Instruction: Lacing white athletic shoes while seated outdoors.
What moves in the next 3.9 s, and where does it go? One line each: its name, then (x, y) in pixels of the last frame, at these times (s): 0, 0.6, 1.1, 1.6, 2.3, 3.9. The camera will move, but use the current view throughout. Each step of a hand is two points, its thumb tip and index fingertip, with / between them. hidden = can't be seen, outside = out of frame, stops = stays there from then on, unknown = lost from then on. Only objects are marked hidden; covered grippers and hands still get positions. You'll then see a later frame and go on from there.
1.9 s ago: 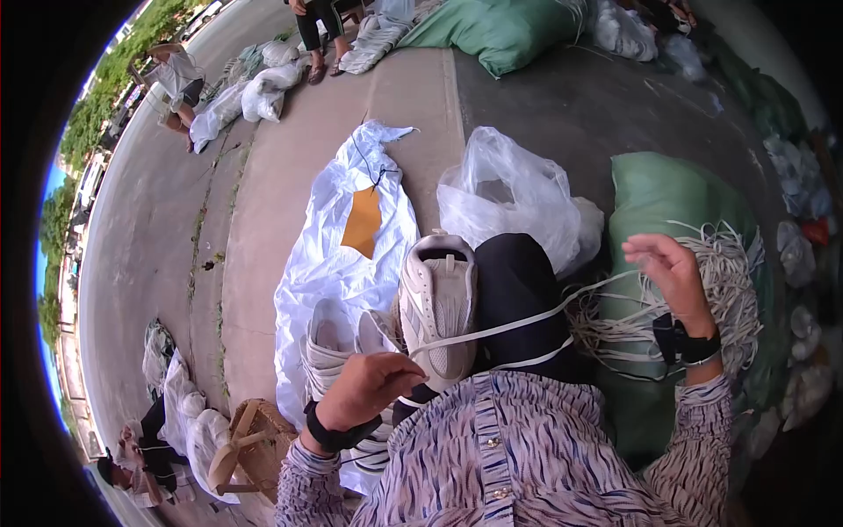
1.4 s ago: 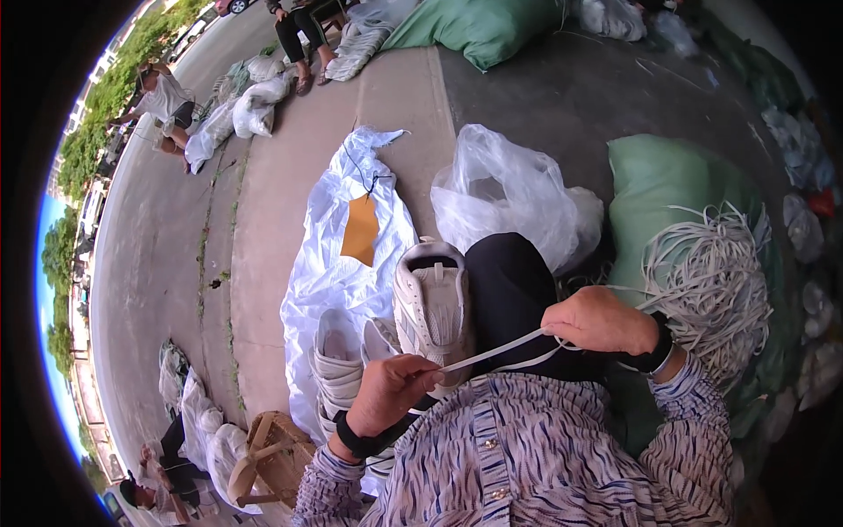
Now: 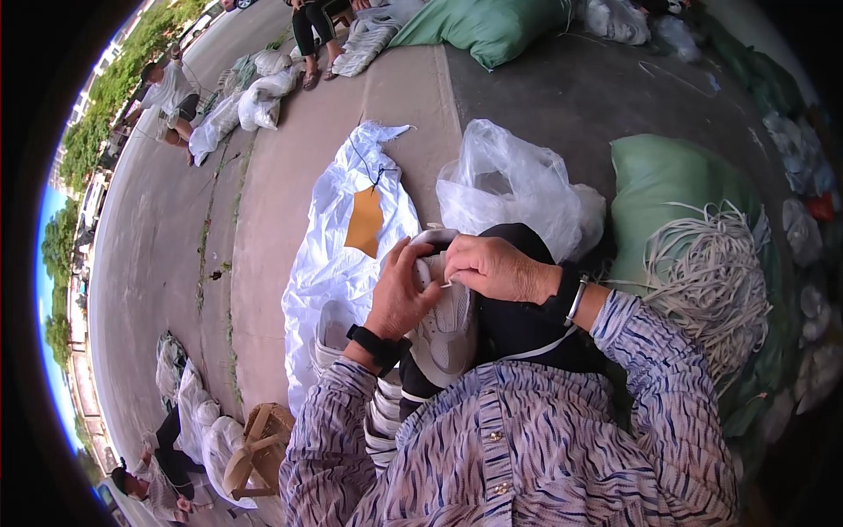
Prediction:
flat white shoelace: (445, 285) (443, 271) (502, 359) (465, 335) (464, 327) (459, 333)
left hand: (438, 286)/(430, 246) (438, 282)/(430, 242) (451, 385)/(452, 339) (448, 334)/(432, 333) (449, 330)/(429, 337) (442, 347)/(432, 334)
right hand: (456, 274)/(454, 275) (454, 257)/(455, 258) (513, 366)/(512, 362) (479, 331)/(478, 328) (474, 321)/(477, 320) (468, 330)/(466, 330)

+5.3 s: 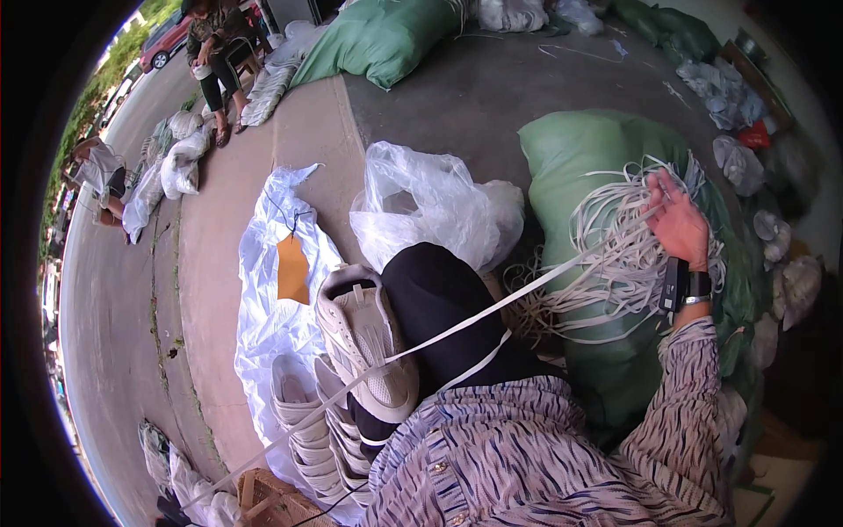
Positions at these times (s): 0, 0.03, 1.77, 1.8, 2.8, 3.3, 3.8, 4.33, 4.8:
white athletic shoe: (366, 343) (366, 343) (367, 333) (367, 333) (370, 329) (373, 325) (352, 298) (351, 312) (359, 334)
flat white shoelace: (395, 357) (396, 356) (407, 367) (407, 367) (433, 372) stops
left hand: (181, 486)/(185, 492) (181, 486)/(185, 492) (395, 349)/(389, 356) (396, 348)/(389, 353) (407, 362)/(395, 354) (403, 359)/(396, 354) (394, 357)/(385, 356) (388, 360)/(383, 356) (372, 315)/(386, 325)
right hand: (670, 197)/(653, 180) (684, 193)/(667, 174) (415, 353)/(416, 348) (416, 354)/(417, 349) (410, 358)/(416, 366) (410, 356)/(412, 368) (398, 361)/(394, 369) (401, 352)/(391, 341) (411, 356)/(400, 346)

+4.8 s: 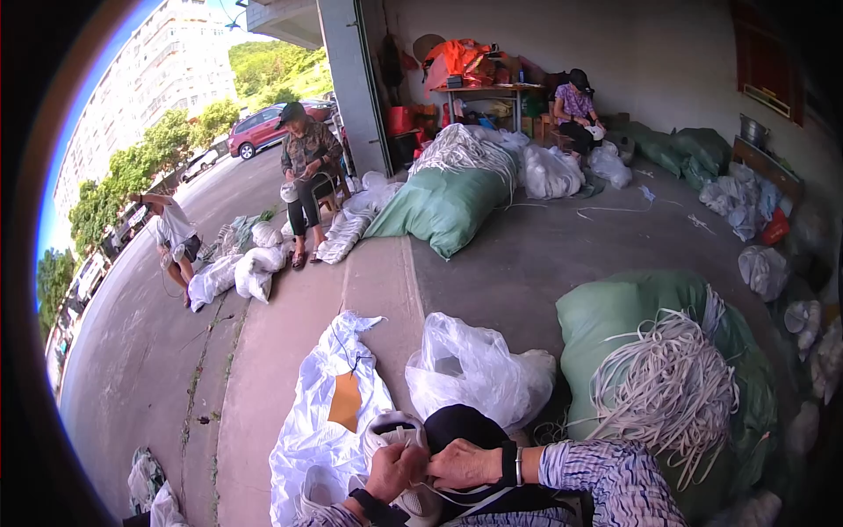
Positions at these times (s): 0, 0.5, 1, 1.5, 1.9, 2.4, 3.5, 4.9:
flat white shoelace: (454, 498) (446, 495) (450, 498) (452, 498) (455, 497) (457, 498) (453, 473) (417, 487)
left hand: (414, 446)/(423, 455) (422, 474)/(418, 469) (422, 473)/(421, 480) (429, 471)/(423, 479) (428, 472)/(422, 479) (430, 474)/(426, 479) (426, 483)/(431, 474) (408, 493)/(406, 494)
right hand: (439, 482)/(432, 474) (437, 486)/(437, 475) (437, 484)/(439, 477) (436, 483)/(440, 477) (435, 483)/(435, 475) (440, 480)/(435, 477) (421, 429)/(427, 430) (414, 471)/(423, 484)

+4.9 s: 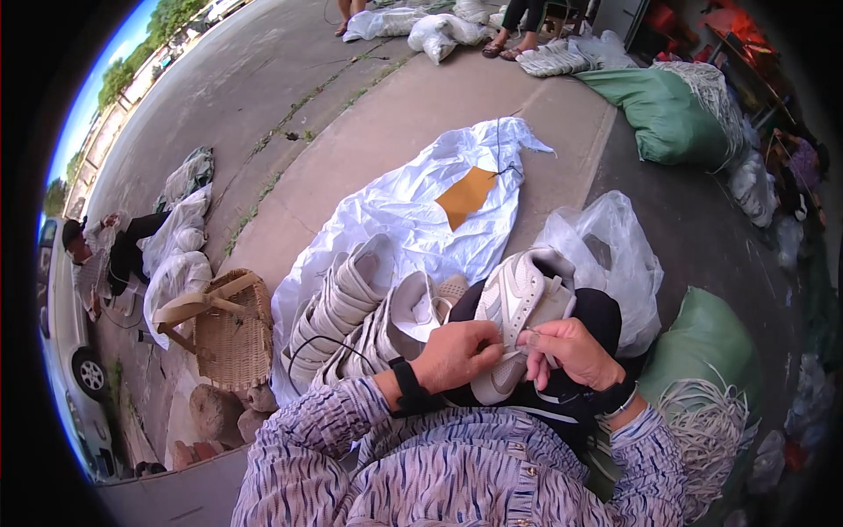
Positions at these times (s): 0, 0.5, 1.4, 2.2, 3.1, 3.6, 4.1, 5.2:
white athletic shoe: (520, 316) (518, 315) (517, 321) (511, 319) (522, 326) (501, 321) (513, 350) (513, 350)
flat white shoelace: (514, 353) (525, 344) (508, 357) (516, 345) (541, 390) (554, 378) (555, 380) (553, 394)
left hand: (498, 351)/(491, 348) (512, 352)/(506, 343) (495, 352)/(487, 356) (505, 349)/(497, 338) (520, 350)/(522, 338) (585, 309)/(578, 298) (583, 289)/(583, 275) (563, 328)/(564, 320)
right hand: (531, 336)/(523, 354) (538, 342)/(522, 345) (528, 343)/(513, 350) (523, 341)/(522, 357) (530, 342)/(534, 346) (628, 263)/(625, 272) (597, 276)/(578, 282) (557, 338)/(534, 343)

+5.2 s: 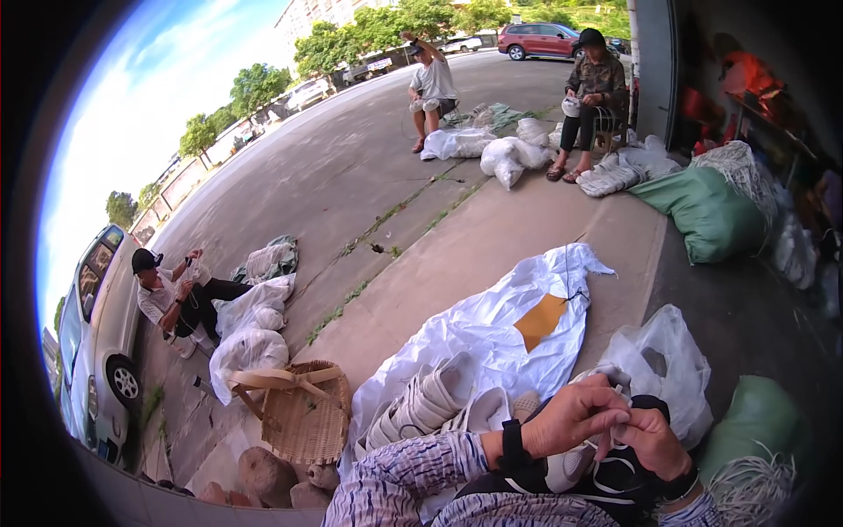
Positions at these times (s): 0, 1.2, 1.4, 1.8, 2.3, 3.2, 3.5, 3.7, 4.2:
white athletic shoe: (582, 441) (591, 424) (591, 425) (581, 428) (589, 428) (576, 426) stops
flat white shoelace: (611, 468) (733, 395) (729, 393) (731, 403) (756, 501) (730, 526) (732, 523) (727, 520) (763, 480)
left hand: (619, 418)/(621, 414) (570, 456)/(603, 410) (568, 441)/(599, 414) (553, 443)/(587, 420) (561, 438)/(599, 420) (553, 432)/(586, 417) (560, 429)/(589, 420) (563, 430)/(591, 420) (556, 435)/(586, 417)

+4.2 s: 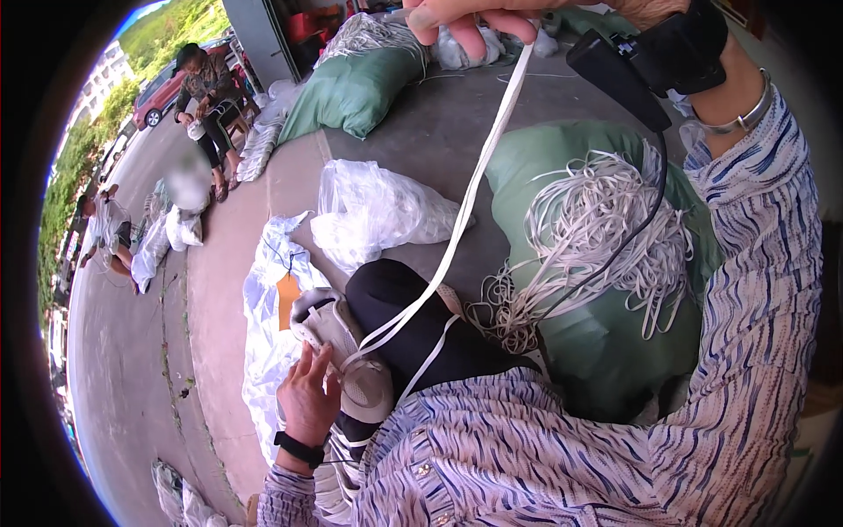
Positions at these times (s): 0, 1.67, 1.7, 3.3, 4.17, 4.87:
white athletic shoe: (342, 353) (276, 361) (276, 361) (326, 338) stops
flat white shoelace: (461, 224) (280, 142) (293, 151) (363, 344) (366, 342) (380, 345)
left hand: (331, 380)/(327, 346) (274, 226)/(317, 234) (287, 245)/(327, 257) (334, 381)/(327, 364) (353, 381)/(350, 379) (359, 370)/(351, 371)
right hand: (435, 30)/(455, 43) outside outside (381, 353)/(389, 354) (373, 355)/(384, 354) (401, 361)/(411, 355)

